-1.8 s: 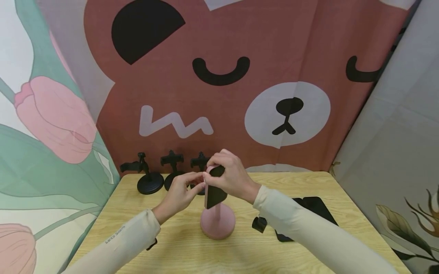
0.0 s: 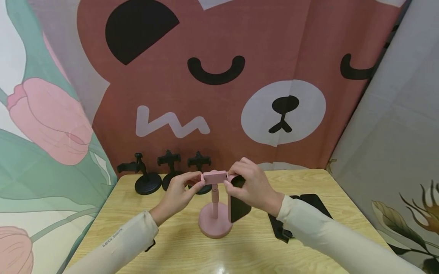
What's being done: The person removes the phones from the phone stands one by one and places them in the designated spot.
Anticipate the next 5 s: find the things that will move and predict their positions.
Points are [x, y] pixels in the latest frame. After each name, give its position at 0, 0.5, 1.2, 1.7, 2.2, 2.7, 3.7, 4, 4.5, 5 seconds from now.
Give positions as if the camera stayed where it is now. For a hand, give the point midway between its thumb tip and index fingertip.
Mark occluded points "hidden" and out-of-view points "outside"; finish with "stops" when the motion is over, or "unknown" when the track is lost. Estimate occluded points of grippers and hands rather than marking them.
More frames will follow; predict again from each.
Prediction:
smartphone with pink case: [239, 200] [247, 201] [250, 201] [252, 200] [256, 200] [261, 202] [264, 206] [264, 208] [262, 210] [260, 211]
pink phone stand: [215, 205] [215, 205] [215, 205] [216, 203] [217, 202] [220, 195] [226, 179] [227, 176] [230, 171] [229, 169]
left hand: [206, 179] [209, 180] [209, 179] [210, 178] [211, 173] [214, 165] [220, 149] [221, 146] [224, 143] [226, 142]
right hand: [229, 182] [239, 183] [242, 184] [244, 183] [248, 184] [251, 185] [254, 190] [254, 192] [251, 194] [249, 196]

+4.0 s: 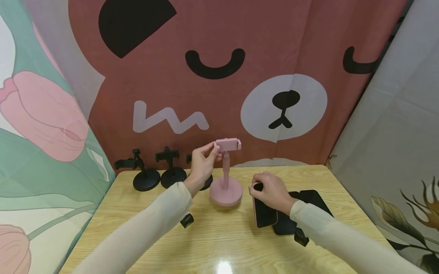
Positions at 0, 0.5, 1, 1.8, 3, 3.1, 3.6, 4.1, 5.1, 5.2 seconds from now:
smartphone with pink case: [264, 205] [262, 207] [260, 208] [260, 210] [260, 211] [260, 211] [261, 212] [260, 212] [260, 217] [259, 217]
left hand: [220, 143] [224, 140] [225, 138] [229, 140] [227, 140] stops
right hand: [253, 189] [251, 191] [249, 193] [249, 194] [248, 196] [248, 195] [248, 194] [247, 194] [245, 199] [245, 199]

